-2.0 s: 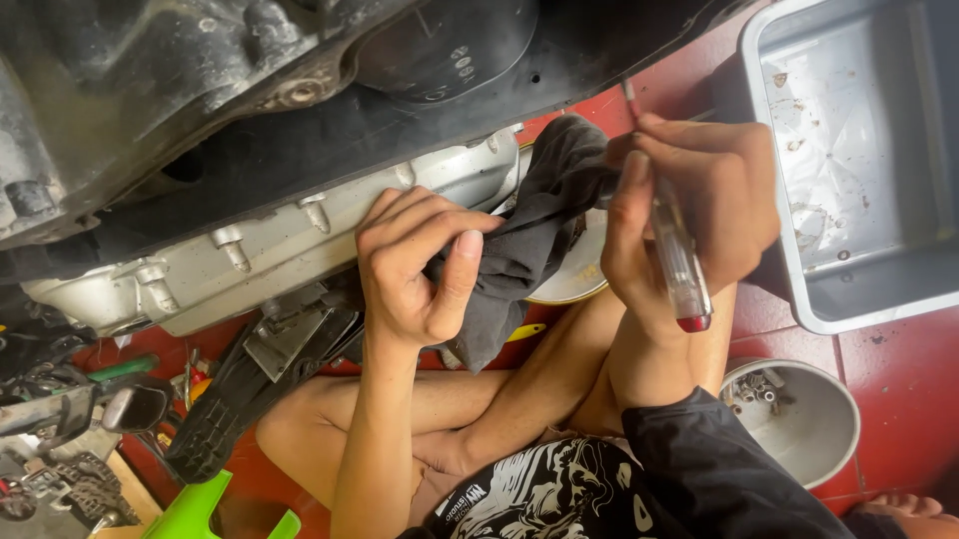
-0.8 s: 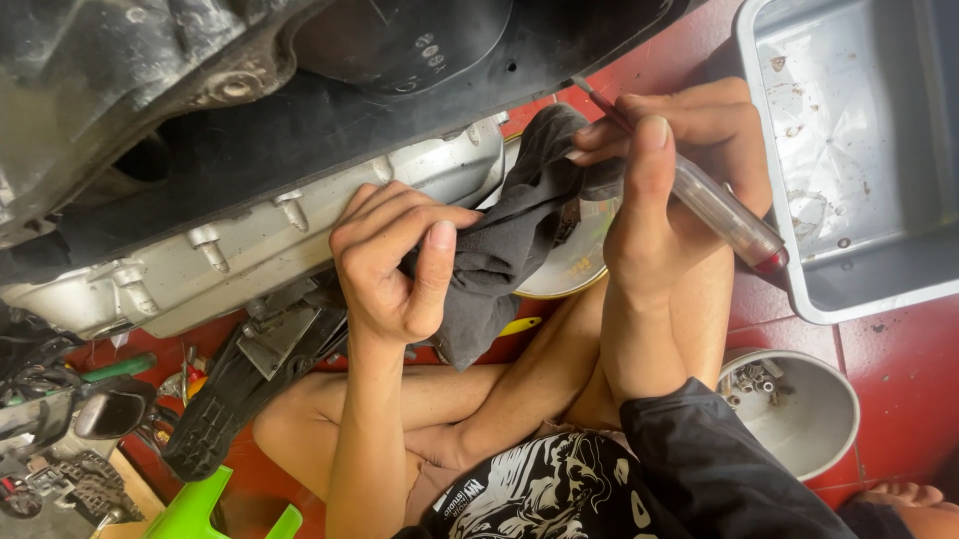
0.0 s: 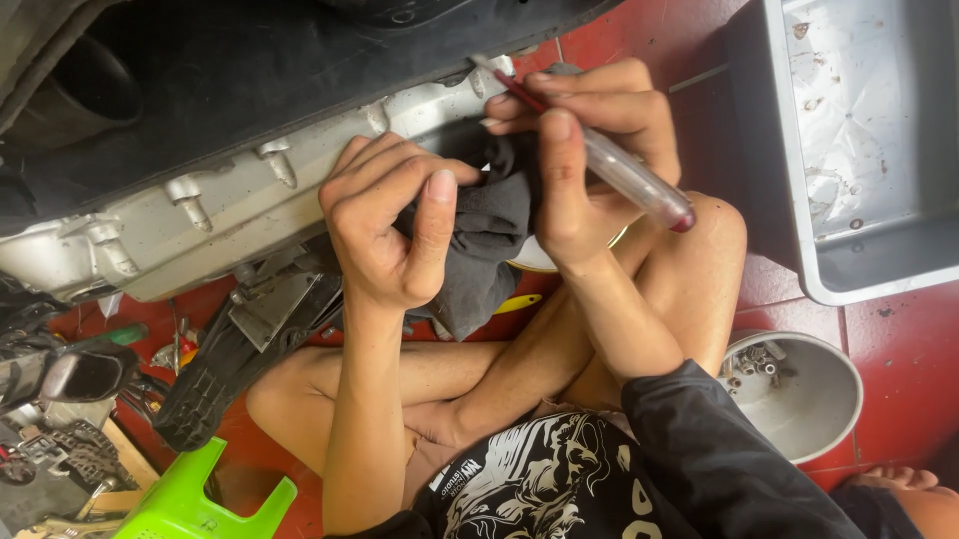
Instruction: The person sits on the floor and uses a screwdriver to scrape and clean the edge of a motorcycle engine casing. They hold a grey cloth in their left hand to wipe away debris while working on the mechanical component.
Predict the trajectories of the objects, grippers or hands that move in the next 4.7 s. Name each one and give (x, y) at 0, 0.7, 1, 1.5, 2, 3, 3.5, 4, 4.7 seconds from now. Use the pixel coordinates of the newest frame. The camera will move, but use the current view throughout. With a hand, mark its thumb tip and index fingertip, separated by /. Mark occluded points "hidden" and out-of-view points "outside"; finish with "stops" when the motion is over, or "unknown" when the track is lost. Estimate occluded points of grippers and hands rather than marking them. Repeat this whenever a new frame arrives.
screwdriver with clear handle and red shaft: (589, 147) (571, 123) (541, 140) (554, 139) (530, 136) (589, 110) (752, 102) (863, 93) (838, 83)
left hand: (453, 179)/(475, 189) (453, 179)/(470, 186) (457, 176)/(471, 185) (454, 175)/(460, 193) (451, 172)/(457, 190) (447, 173)/(451, 196) (451, 176)/(463, 190) stops
right hand: (552, 118)/(562, 100) (540, 110)/(572, 100) (555, 145)/(546, 117) (513, 118)/(529, 112) (480, 124)/(508, 104) (549, 102)/(593, 88) (709, 61)/(758, 64) (836, 96)/(893, 81) (811, 65)/(872, 88)

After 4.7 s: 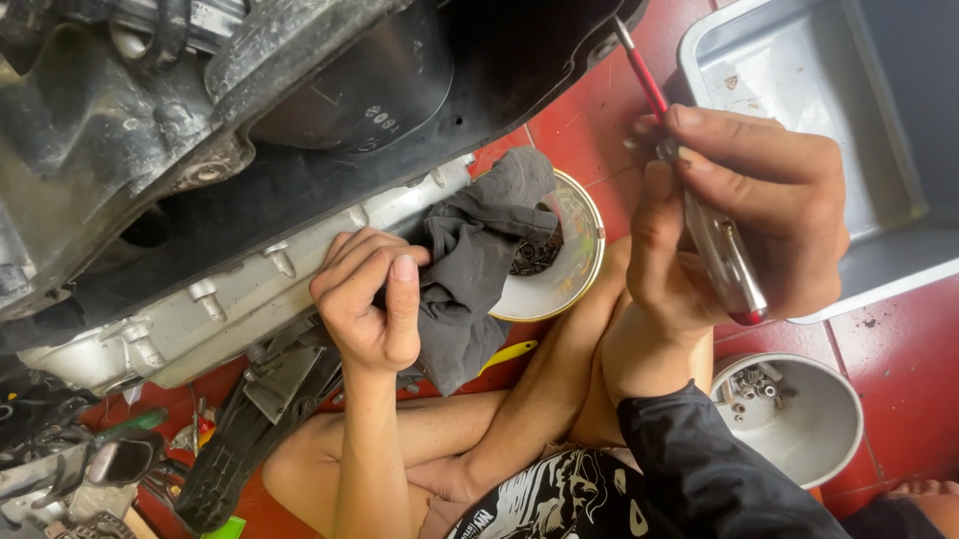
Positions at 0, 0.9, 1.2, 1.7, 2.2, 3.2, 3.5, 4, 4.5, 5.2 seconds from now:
screwdriver with clear handle and red shaft: (688, 169) (685, 176) (677, 175) (692, 164) (703, 160) (701, 163) (705, 158) (694, 161) (684, 168) (625, 181)
right hand: (670, 154)/(706, 174) (674, 170)/(706, 175) (666, 161)/(694, 180) (688, 157)/(719, 175) (690, 169)/(728, 172) (680, 174)/(725, 173) (691, 169)/(731, 169) (671, 172)/(715, 171) (659, 174)/(697, 177) (586, 192)/(637, 199)

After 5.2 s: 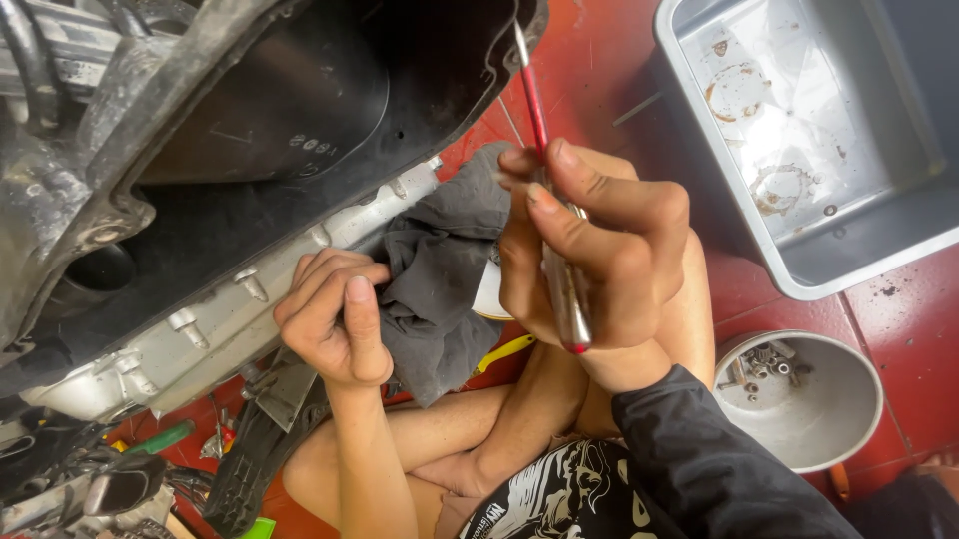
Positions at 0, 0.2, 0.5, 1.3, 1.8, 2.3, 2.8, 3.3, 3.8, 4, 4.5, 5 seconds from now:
screwdriver with clear handle and red shaft: (548, 184) (559, 182) (564, 180) (566, 173) (570, 171) (565, 171) (584, 164) (609, 158) (616, 150) (630, 135) (611, 150) (617, 158)
right hand: (520, 197)/(552, 205) (519, 206)/(578, 193) (550, 181)/(564, 202) (552, 168)/(546, 198) (553, 170)/(554, 213) (547, 166)/(543, 214) (552, 146)/(570, 212) (570, 135)/(607, 195) (587, 146)/(616, 189) (609, 147)/(638, 158) (584, 126)/(616, 177) (584, 144)/(614, 188)

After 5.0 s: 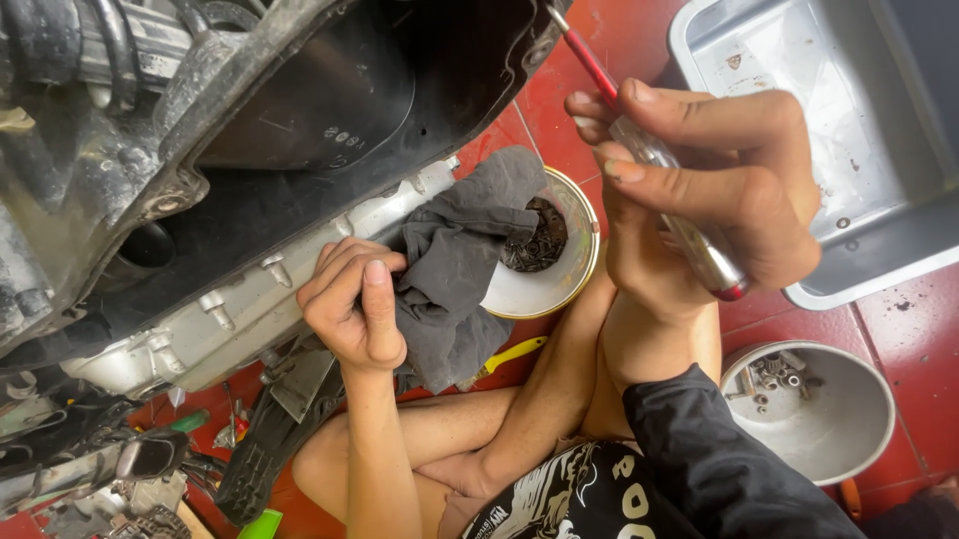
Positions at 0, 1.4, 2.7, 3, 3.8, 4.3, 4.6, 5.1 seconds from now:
screwdriver with clear handle and red shaft: (640, 148) (631, 154) (627, 157) (624, 153) (595, 158) (567, 164) (568, 160) (634, 134)
right hand: (609, 136)/(636, 176) (590, 162)/(608, 188) (603, 146)/(635, 180) (613, 150)/(645, 166) (555, 160)/(565, 193) (539, 160)/(520, 195) (527, 166)/(510, 202) (626, 144)/(666, 161)

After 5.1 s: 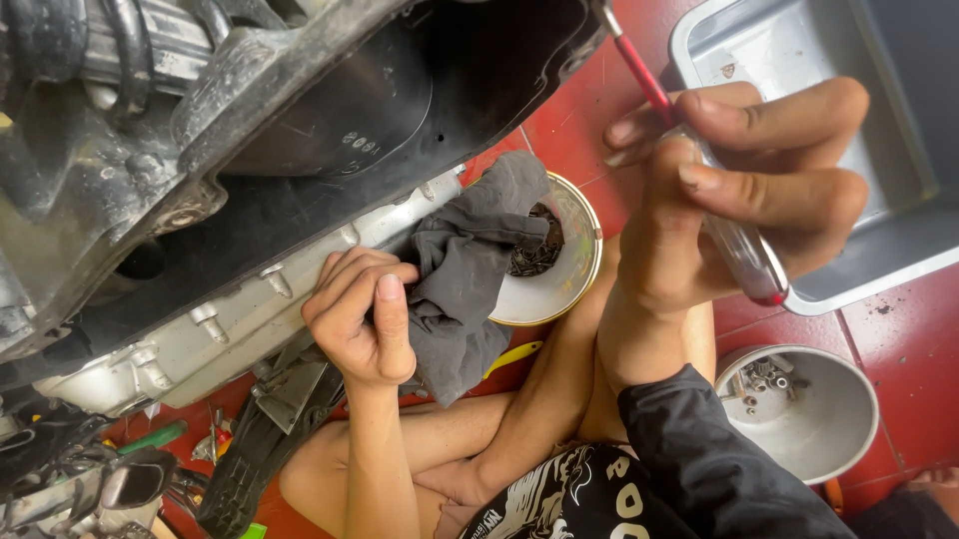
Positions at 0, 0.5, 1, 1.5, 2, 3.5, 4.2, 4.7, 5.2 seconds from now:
screwdriver with clear handle and red shaft: (683, 145) (708, 133) (687, 118) (681, 116) (677, 108) (702, 110) (693, 98) stops
right hand: (675, 156)/(716, 175) (713, 154)/(751, 157) (691, 141)/(721, 152) (690, 136)/(722, 134) (687, 124)/(721, 121) (714, 123)/(748, 116) (695, 112)/(717, 82) (700, 111)/(714, 81) (670, 121)/(716, 86)

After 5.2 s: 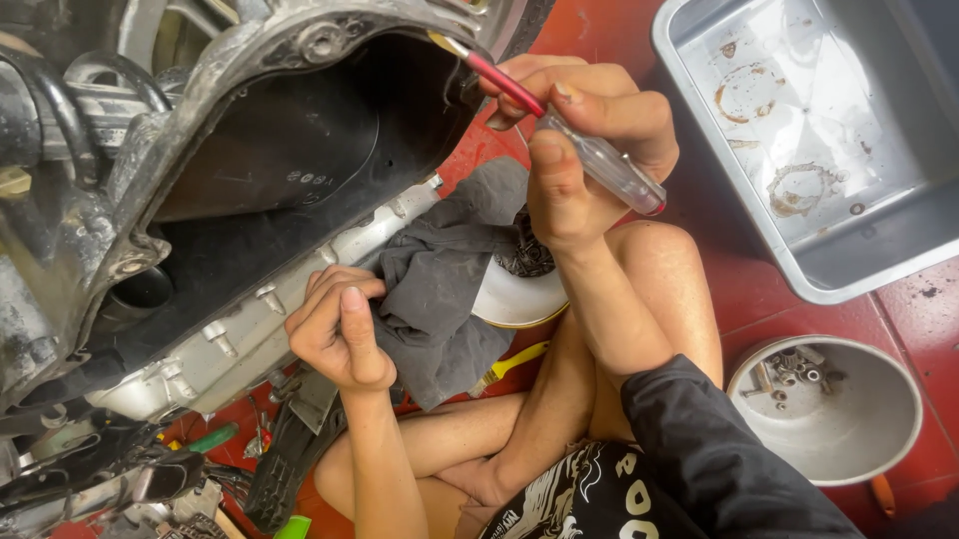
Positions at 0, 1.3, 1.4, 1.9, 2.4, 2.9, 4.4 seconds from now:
screwdriver with clear handle and red shaft: (554, 127) (579, 165) (582, 171) (540, 208) (557, 202) (548, 195) (569, 194)
right hand: (540, 145)/(573, 111) (529, 152)/(561, 139) (537, 162)/(568, 147) (511, 174)/(528, 191) (523, 168)/(548, 185) (517, 170)/(531, 191) (532, 172)/(569, 195)

